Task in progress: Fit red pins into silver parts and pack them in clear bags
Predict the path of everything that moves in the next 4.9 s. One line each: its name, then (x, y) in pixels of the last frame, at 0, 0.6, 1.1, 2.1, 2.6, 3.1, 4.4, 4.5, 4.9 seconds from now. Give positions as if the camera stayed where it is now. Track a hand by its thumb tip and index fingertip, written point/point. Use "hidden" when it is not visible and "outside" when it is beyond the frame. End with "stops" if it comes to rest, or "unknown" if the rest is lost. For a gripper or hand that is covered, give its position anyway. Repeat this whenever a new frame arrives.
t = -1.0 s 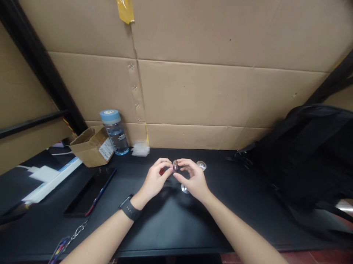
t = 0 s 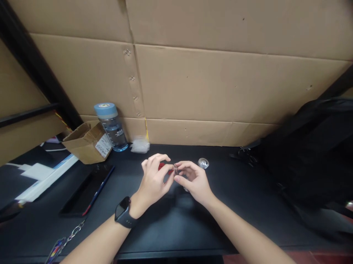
silver disc with red pin: (188, 188) (188, 188) (188, 188) (184, 171) (180, 173) (185, 168) (199, 166) (199, 166) (200, 184)
silver disc: (175, 170) (175, 170) (178, 183) (177, 169) (178, 172) (184, 168) (197, 165) (196, 166) (198, 186)
red pin: (172, 169) (173, 170) (178, 177) (174, 169) (174, 169) (179, 169) (194, 170) hidden hidden
small clear bag: hidden hidden hidden hidden hidden hidden (194, 182) (191, 177) (188, 178)
left hand: (170, 172)/(172, 170) (172, 170)/(173, 170) (177, 178)/(177, 177) (175, 169)/(175, 170) (175, 171)/(175, 173) (145, 162)/(145, 158) (188, 196)/(192, 188) (189, 198)/(192, 184) (186, 201)/(191, 189)
right hand: (176, 179)/(179, 170) (180, 173)/(178, 172) (181, 174)/(180, 178) (185, 169)/(185, 170) (181, 174)/(176, 165) (184, 173)/(182, 161) (199, 174)/(196, 160) (199, 176)/(196, 163) (201, 192)/(200, 184)

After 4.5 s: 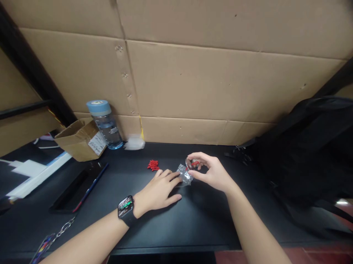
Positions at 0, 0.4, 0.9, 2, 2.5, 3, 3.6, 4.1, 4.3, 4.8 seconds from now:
silver disc with red pin: (189, 164) (191, 182) (191, 179) (178, 169) (181, 172) (181, 176) (177, 172) hidden hidden hidden
silver disc: (188, 164) (190, 183) (191, 180) (178, 170) (180, 173) (181, 177) (177, 172) hidden hidden hidden
small clear bag: (184, 175) (181, 175) (178, 172) (174, 173) (180, 172) (180, 176) (176, 173) (156, 146) stops
left hand: (181, 195)/(184, 182) (178, 198)/(184, 186) (179, 201)/(186, 185) (176, 194)/(179, 189) (172, 176)/(173, 178) (175, 181)/(179, 175) (169, 170)/(171, 166) (142, 153)/(145, 152) (148, 158)/(149, 156) (157, 172)/(156, 171)
right hand: (190, 173)/(188, 160) (192, 190)/(192, 182) (187, 185)/(191, 180) (182, 175)/(181, 169) (188, 177)/(189, 178) (184, 183)/(181, 175) (182, 179)/(178, 176) (166, 151)/(157, 148) (166, 150)/(158, 147) (200, 167)/(196, 158)

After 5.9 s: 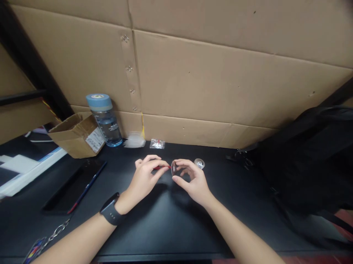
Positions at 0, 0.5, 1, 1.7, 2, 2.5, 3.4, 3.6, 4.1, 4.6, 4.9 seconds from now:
silver disc: (174, 169) (169, 170) (174, 173) (175, 194) stops
red pin: (167, 168) (167, 169) (170, 173) (176, 189) stops
silver disc: hidden hidden hidden hidden (198, 164) (199, 163) (173, 167) (173, 169) (173, 170) (175, 181) (171, 176)
red pin: hidden hidden hidden hidden hidden hidden (168, 166) (168, 168) (169, 169) (175, 174) (170, 172)
left hand: (166, 167)/(167, 168) (167, 170)/(170, 171) (170, 169)/(170, 171) (175, 194)/(181, 184) (152, 163)/(156, 158) (152, 160)/(153, 160) (168, 167)/(169, 166) (170, 169)/(171, 169) (169, 169)/(170, 170) (173, 176)/(175, 173) (169, 173)/(169, 174)
right hand: (175, 177)/(176, 165) (169, 180)/(172, 169) (177, 171)/(174, 176) (180, 183)/(179, 185) (196, 167)/(194, 161) (199, 166)/(196, 163) (173, 176)/(175, 167) (171, 178)/(176, 168) (176, 172)/(173, 175) (178, 174)/(176, 176) (178, 182)/(176, 177)

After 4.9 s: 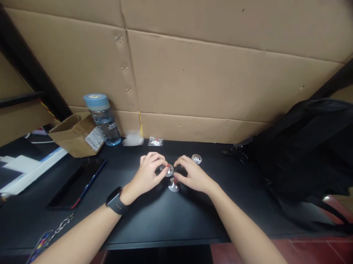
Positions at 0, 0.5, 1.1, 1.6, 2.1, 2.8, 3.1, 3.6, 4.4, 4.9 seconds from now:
silver disc: (174, 186) (173, 170) (171, 166) (176, 163) (180, 161) (183, 160) (194, 151) (192, 157) (193, 182) (192, 182)
red pin: (175, 180) (176, 166) (178, 164) (179, 163) (183, 160) (186, 159) (190, 158) (196, 155) (194, 176) (193, 177)
silver disc: (169, 171) (169, 167) (170, 166) (175, 163) (179, 160) (181, 159) (193, 151) (191, 158) (192, 184) (192, 184)
red pin: (168, 166) (165, 164) (166, 163) (170, 165) (174, 161) (177, 160) (187, 151) (186, 159) hidden hidden
small clear bag: hidden hidden hidden hidden hidden (130, 135) (175, 156) (181, 173) (175, 166) (175, 166)
left hand: (167, 168)/(167, 169) (166, 163)/(166, 166) (168, 165)/(170, 166) (138, 154)/(141, 150) (128, 145)/(131, 143) (126, 143)/(129, 136) (168, 175)/(175, 166) (175, 188)/(183, 183) (177, 192)/(185, 183) (175, 198)/(186, 188)
right hand: (176, 176)/(174, 171) (175, 168)/(175, 169) (173, 165)/(170, 157) (175, 168)/(175, 157) (179, 166)/(178, 154) (182, 163)/(181, 152) (192, 154)/(192, 145) (191, 165)/(188, 152) (193, 191)/(194, 182) (190, 192)/(192, 184)

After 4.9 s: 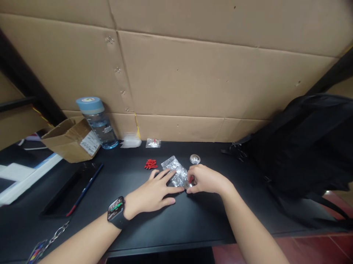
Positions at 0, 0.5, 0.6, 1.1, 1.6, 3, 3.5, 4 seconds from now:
silver disc: (191, 183) (179, 176) (179, 171) (174, 167) (174, 167) (175, 171) (174, 172) (175, 166)
red pin: (191, 177) (182, 174) hidden hidden hidden hidden hidden hidden
silver disc: (190, 185) (178, 176) (179, 172) (174, 168) (174, 168) (175, 171) (174, 173) (175, 167)
small clear bag: (180, 177) (178, 181) (177, 180) (177, 184) stops
left hand: (174, 200)/(184, 189) (173, 200)/(184, 189) (173, 200)/(184, 189) (165, 177)/(172, 172) (167, 168)/(166, 161) (173, 182)/(176, 169) (172, 189)/(176, 166) (173, 192)/(176, 169)
right hand: (188, 193)/(190, 185) (184, 178)/(179, 170) (180, 174)/(177, 166) (183, 172)/(178, 171) (183, 168)/(183, 172) (179, 175)/(177, 171) (182, 179)/(180, 176) (181, 163)/(181, 163)

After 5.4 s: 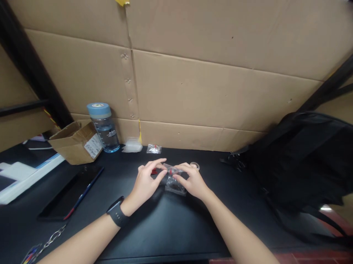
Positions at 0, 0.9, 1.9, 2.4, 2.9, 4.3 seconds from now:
small clear bag: (172, 171) (172, 168) (172, 169) (167, 149) (170, 150) (170, 150)
small clear bag: (175, 186) (175, 186) (182, 203) (176, 190) (179, 182) (179, 182)
silver disc: hidden hidden hidden hidden (194, 168) (168, 169)
left hand: (165, 170)/(166, 162) (165, 169)/(164, 171) (175, 199)/(182, 196) (170, 189)/(173, 184) (152, 166)/(154, 164) (165, 170)/(167, 172)
right hand: (174, 177)/(172, 170) (181, 167)/(180, 162) (179, 173)/(174, 172) (176, 156)/(170, 151) (195, 172)/(191, 165) (168, 179)/(169, 164)

